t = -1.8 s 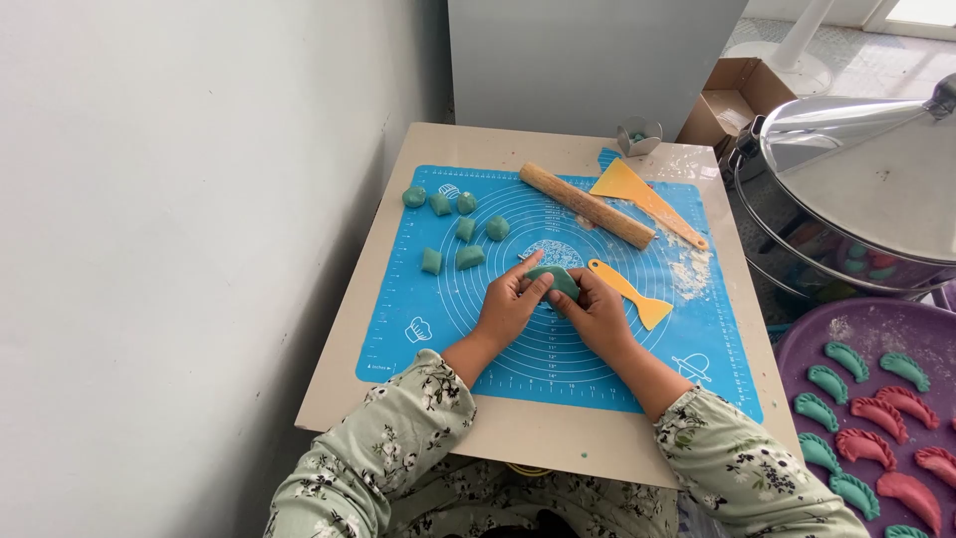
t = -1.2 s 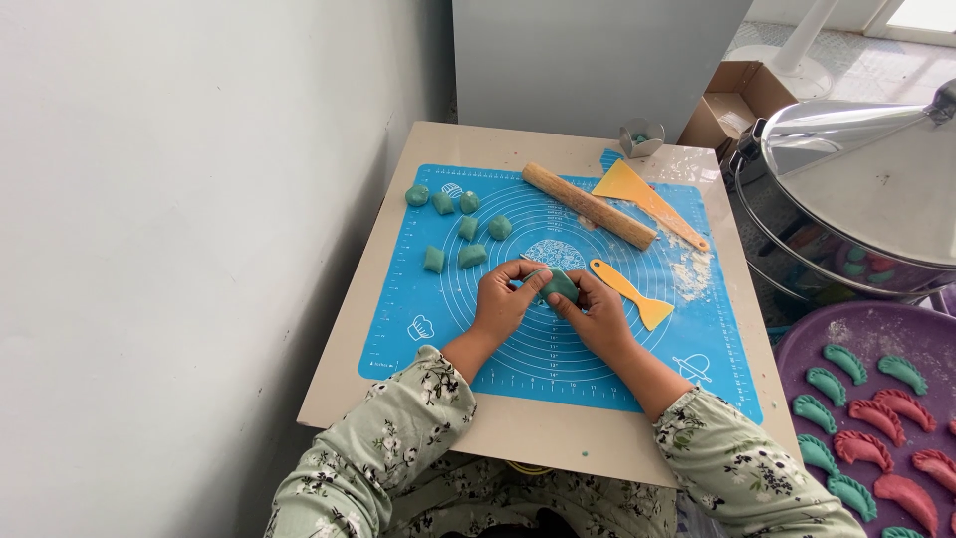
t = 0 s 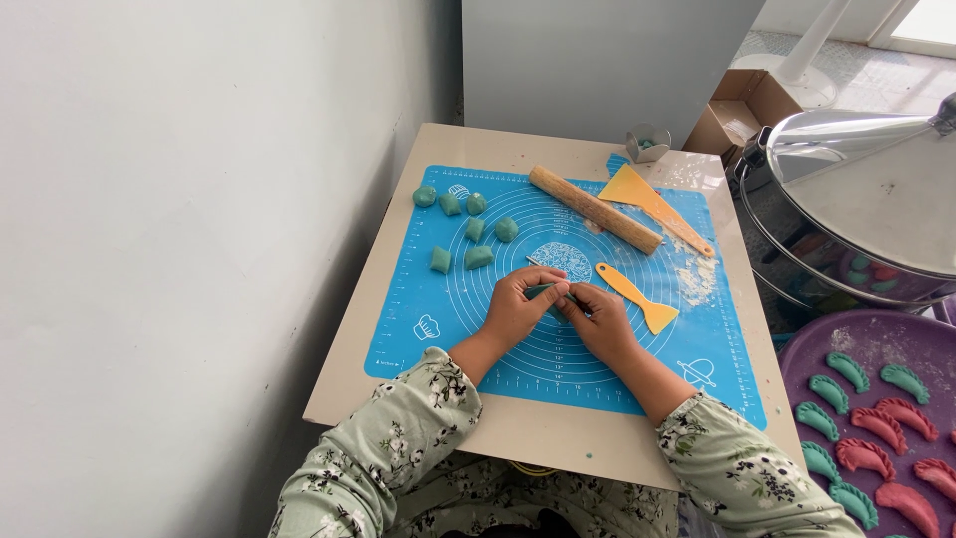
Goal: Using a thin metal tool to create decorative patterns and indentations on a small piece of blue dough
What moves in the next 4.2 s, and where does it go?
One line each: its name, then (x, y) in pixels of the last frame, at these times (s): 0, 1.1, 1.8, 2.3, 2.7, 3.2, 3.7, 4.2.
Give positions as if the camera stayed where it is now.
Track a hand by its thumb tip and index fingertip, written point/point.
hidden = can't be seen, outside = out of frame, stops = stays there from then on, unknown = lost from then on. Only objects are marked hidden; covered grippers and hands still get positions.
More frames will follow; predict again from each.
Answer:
left hand: (565, 281)/(567, 283) (561, 275)/(563, 274) (565, 280)/(563, 262) (559, 276)/(563, 273) (566, 282)/(566, 280) (569, 286)/(568, 282) (575, 296)/(566, 254) (562, 283)/(568, 283)

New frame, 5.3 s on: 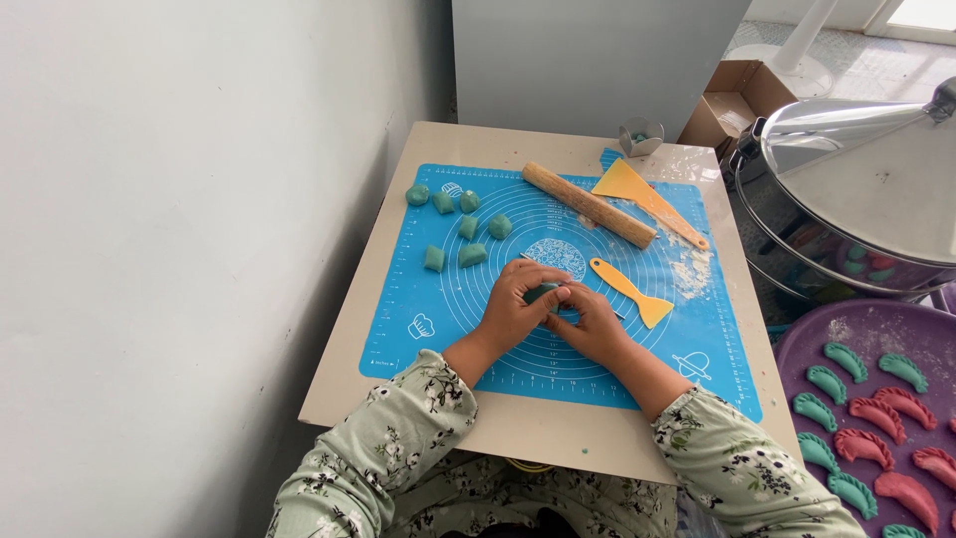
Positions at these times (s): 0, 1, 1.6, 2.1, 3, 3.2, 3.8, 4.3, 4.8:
blue-green dough dumpling: (544, 296) (547, 297) (584, 283) (567, 273) (544, 277) (542, 289) (546, 300) (556, 294) (563, 302)
left hand: (567, 287)/(570, 281) (548, 270)/(561, 266) (579, 306)/(576, 292) (563, 284)/(565, 278) (536, 264)/(547, 264) (545, 269)/(555, 273) (556, 276)/(563, 285) (568, 306)/(568, 286) (572, 312)/(572, 306)
right hand: (541, 314)/(543, 306) (542, 310)/(544, 303) (576, 286)/(579, 271) (578, 288)/(561, 283) (584, 283)/(558, 259) (575, 276)/(557, 266) (572, 279)/(557, 274) (564, 283)/(561, 276) (582, 280)/(576, 253)

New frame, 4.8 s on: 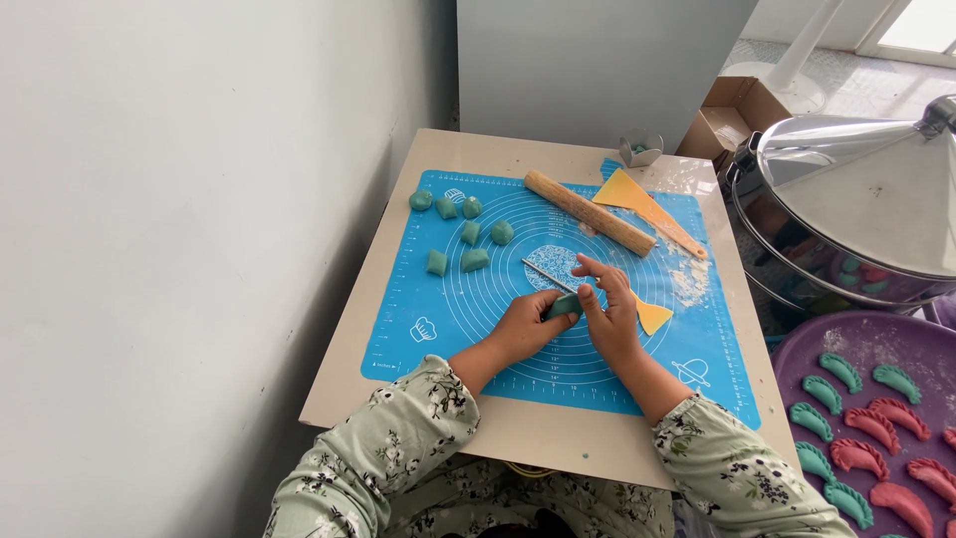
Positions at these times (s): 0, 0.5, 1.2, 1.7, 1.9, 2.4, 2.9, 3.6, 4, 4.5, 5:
left hand: (573, 315)/(574, 311) (581, 319)/(582, 307) (584, 319)/(581, 307) (586, 312)/(577, 287) (547, 280)/(546, 264) (537, 277)/(555, 270) (585, 326)/(579, 292) (576, 318)/(571, 314) (582, 324)/(576, 307) (575, 311)/(571, 294) (573, 314)/(570, 282)
right hand: (584, 284)/(578, 258) (571, 287)/(565, 292) (580, 293)/(565, 294) (594, 280)/(580, 291) (603, 271)/(586, 282) (600, 273)/(585, 283) (590, 279)/(578, 293) (581, 288)/(566, 286) (580, 289)/(570, 294) (580, 284)/(577, 294) (585, 281)/(577, 288)

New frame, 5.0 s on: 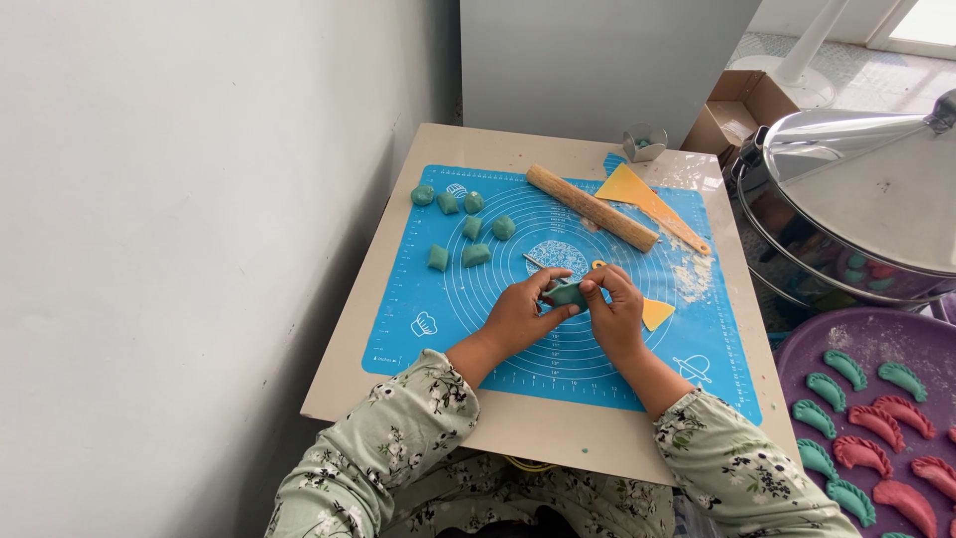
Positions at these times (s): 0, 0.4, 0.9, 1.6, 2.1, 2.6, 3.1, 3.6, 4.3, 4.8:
blue-green dough dumpling: (565, 296) (560, 285) (556, 279) (557, 279) (559, 278) (560, 278) (552, 270) (553, 268) (549, 265) (543, 260)
left hand: (573, 310)/(570, 277) (572, 297)/(564, 278) (569, 295)/(561, 286) (568, 293)/(561, 286) (566, 291)/(559, 284) (568, 291)/(559, 288) (563, 282)/(554, 283) (555, 281)/(551, 271) (553, 276)/(554, 268) (550, 266)/(550, 293)
right hand: (586, 277)/(578, 283) (581, 277)/(576, 282) (578, 278)/(576, 286) (581, 276)/(574, 283) (590, 273)/(576, 263) (592, 276)/(575, 273) (580, 273)/(575, 272) (582, 272)/(569, 271) (568, 280)/(565, 273) (572, 277)/(559, 284)

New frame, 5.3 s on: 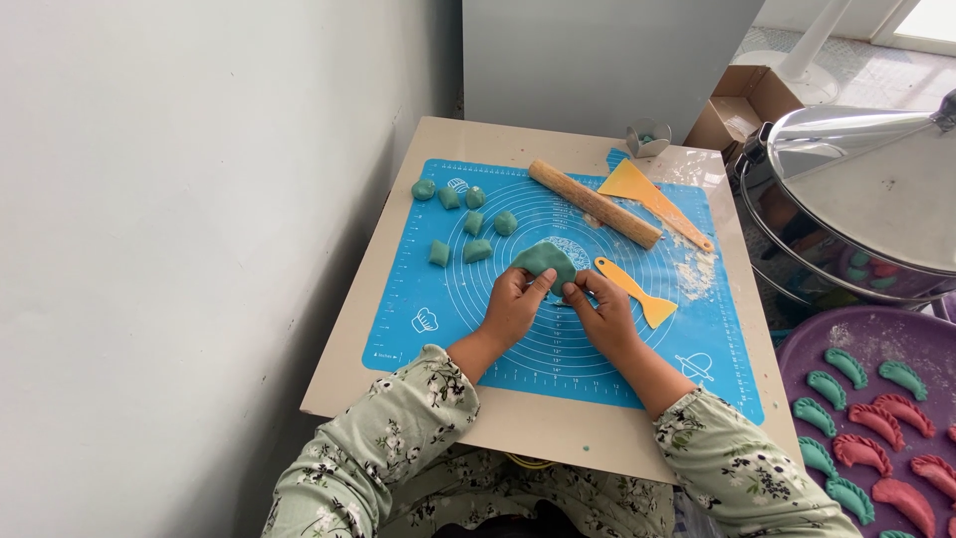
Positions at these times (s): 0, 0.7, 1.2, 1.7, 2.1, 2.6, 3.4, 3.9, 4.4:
blue-green dough dumpling: (545, 262) (541, 261) (567, 311) (569, 298) (565, 296) (565, 297) (560, 291) stops
left hand: (549, 271)/(552, 278) (545, 269)/(546, 275) (580, 325)/(567, 324) (580, 309)/(580, 296) (576, 300)/(578, 286) (575, 302)/(578, 287) (570, 295)/(572, 281) stops
right hand: (567, 284)/(560, 288) (563, 285)/(553, 291) (570, 287)/(560, 275) (598, 273)/(579, 279) stops

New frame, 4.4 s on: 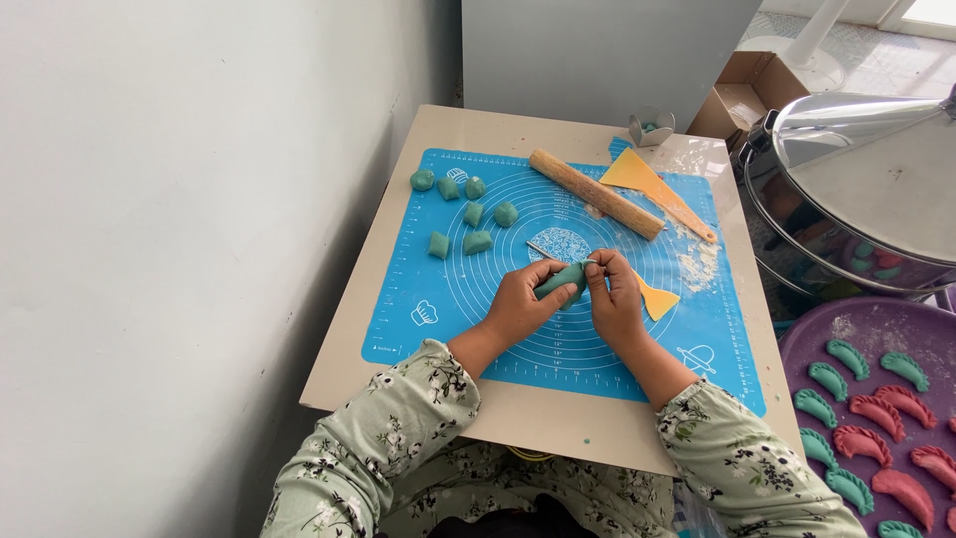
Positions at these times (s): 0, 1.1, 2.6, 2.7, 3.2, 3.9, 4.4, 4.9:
right hand: (594, 262)/(583, 263) (602, 260)/(592, 257) (586, 263)/(581, 256) (589, 263)/(584, 261) (594, 262)/(584, 263) (584, 262)/(576, 269) (577, 270)/(571, 265) (577, 268)/(571, 262)

